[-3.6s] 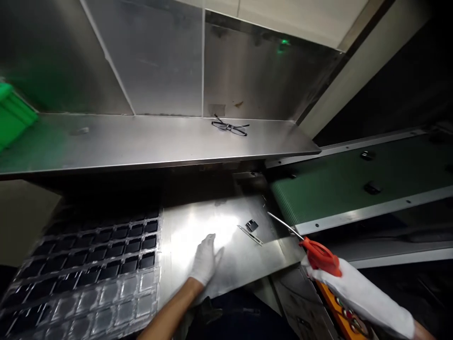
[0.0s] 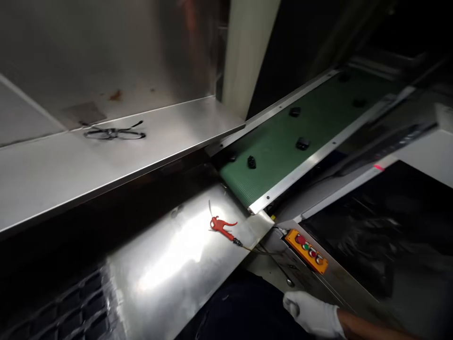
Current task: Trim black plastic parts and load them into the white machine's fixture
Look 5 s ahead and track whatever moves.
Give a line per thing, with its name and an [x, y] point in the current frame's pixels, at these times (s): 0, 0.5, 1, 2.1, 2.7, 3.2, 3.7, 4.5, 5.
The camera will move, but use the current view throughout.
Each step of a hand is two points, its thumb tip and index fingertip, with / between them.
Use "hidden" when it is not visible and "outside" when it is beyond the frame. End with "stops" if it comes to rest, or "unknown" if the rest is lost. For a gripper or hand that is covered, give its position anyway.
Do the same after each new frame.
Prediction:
black fabric strap: hidden hidden hidden [232, 318] [238, 327] [242, 328] [242, 326] [238, 321] [237, 317]
right hand: [297, 321]/[292, 316] [289, 312]/[285, 308] [270, 295]/[261, 292] [251, 336]/[235, 308] outside/[244, 323] outside/[246, 326] [250, 333]/[246, 325] [245, 326]/[238, 318] [244, 318]/[232, 309]

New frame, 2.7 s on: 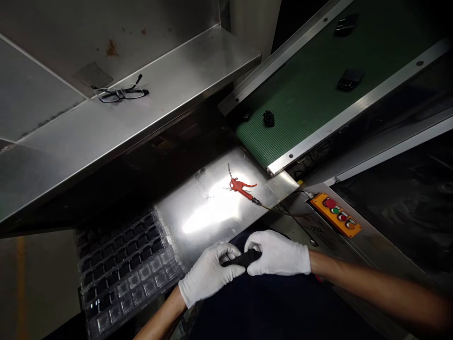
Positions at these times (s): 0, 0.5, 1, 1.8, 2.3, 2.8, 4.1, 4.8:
black fabric strap: [243, 259] [246, 260] [247, 259] [244, 256] [243, 252] [245, 248] [257, 255] [216, 259]
left hand: [246, 271]/[240, 261] [243, 269]/[243, 265] [243, 265]/[245, 260] [240, 264]/[249, 252] [241, 258]/[243, 255] [242, 255]/[241, 253] [258, 258]/[243, 275] [213, 248]/[208, 271]
right hand: [252, 273]/[249, 257] [254, 273]/[250, 259] [253, 264]/[250, 259] [249, 259]/[244, 253] [249, 254]/[239, 247] [247, 250]/[244, 248] [255, 271]/[255, 268] unknown

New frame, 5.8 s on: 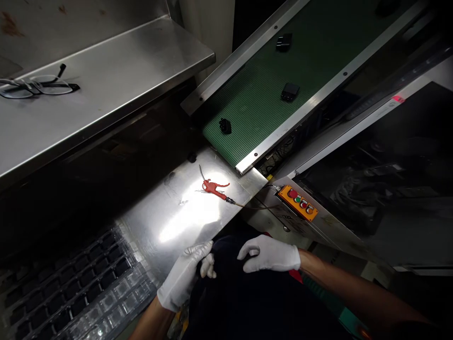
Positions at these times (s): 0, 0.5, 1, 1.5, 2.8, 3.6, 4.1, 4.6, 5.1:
black fabric strap: [226, 251] [233, 246] [226, 242] [216, 233] [219, 238] [208, 258] [211, 261] [215, 261] [222, 262]
left hand: [214, 238]/[206, 270] [219, 236]/[215, 260] [219, 224]/[215, 247] [222, 218]/[213, 241] [240, 261]/[229, 261] [189, 246]/[198, 266] [192, 242]/[201, 274] [217, 240]/[209, 261] [215, 249]/[212, 269]
right hand: [243, 274]/[239, 263] [254, 248]/[257, 253] [238, 259]/[239, 255] [214, 247]/[216, 249] [211, 215]/[218, 225] [219, 251]/[214, 258] [223, 252]/[229, 256] [226, 280]/[234, 266] [238, 277]/[228, 259]

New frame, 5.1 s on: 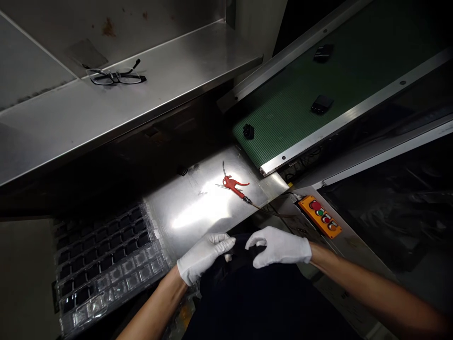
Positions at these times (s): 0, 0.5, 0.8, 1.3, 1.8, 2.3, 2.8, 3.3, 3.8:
black fabric strap: [241, 250] [239, 254] [232, 247] [250, 234] [243, 247] [237, 238] [238, 238] [228, 243] [226, 244]
left hand: [238, 236]/[231, 255] [232, 245]/[225, 267] [230, 227]/[223, 254] [256, 222]/[251, 240] [244, 269]/[247, 249] [238, 253]/[241, 236] [242, 248]/[243, 238] [225, 241]/[221, 242] [224, 241]/[219, 245]
right hand: [255, 268]/[245, 251] [254, 271]/[244, 253] [233, 269]/[235, 258] [254, 245]/[255, 250] unknown

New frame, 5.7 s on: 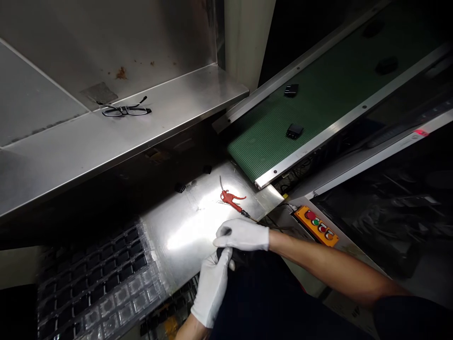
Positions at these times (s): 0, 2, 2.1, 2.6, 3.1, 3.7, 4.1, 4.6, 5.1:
black fabric strap: [224, 251] [236, 262] [237, 261] [234, 255] [232, 253] [257, 244] [246, 255] [250, 261] [255, 260]
left hand: [233, 244]/[233, 265] [236, 279]/[235, 269] [236, 277]/[239, 266] [222, 266]/[222, 254] [217, 264]/[219, 253] [248, 245]/[248, 250] [221, 242]/[223, 246] [232, 244]/[233, 248] [244, 270]/[241, 266]
right hand: [218, 251]/[220, 246] [249, 259]/[262, 258] [249, 259]/[260, 260] [250, 256]/[262, 259] [252, 252]/[263, 259] [257, 248]/[272, 250] [264, 264]/[277, 268] [271, 266]/[285, 268] [271, 263]/[283, 263]

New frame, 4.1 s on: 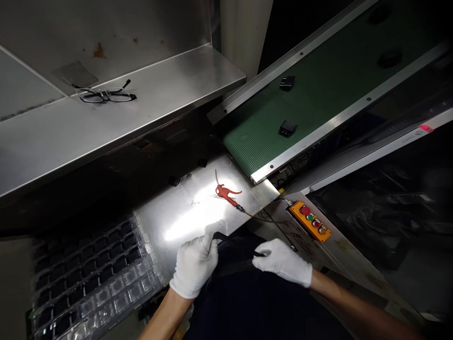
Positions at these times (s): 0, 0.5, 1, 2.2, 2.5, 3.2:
black fabric strap: [237, 252] [241, 258] [246, 257] [243, 265] [245, 265] [250, 259]
left hand: [212, 239]/[214, 243] [223, 242]/[224, 245] [234, 268]/[231, 263] [219, 274]/[217, 268] [224, 277]/[221, 270] [256, 268]/[247, 258]
right hand: [255, 261]/[268, 265] [262, 262]/[276, 265] [262, 260]/[274, 260] [269, 262]/[280, 259] [273, 263]/[285, 255] [261, 270]/[264, 266]

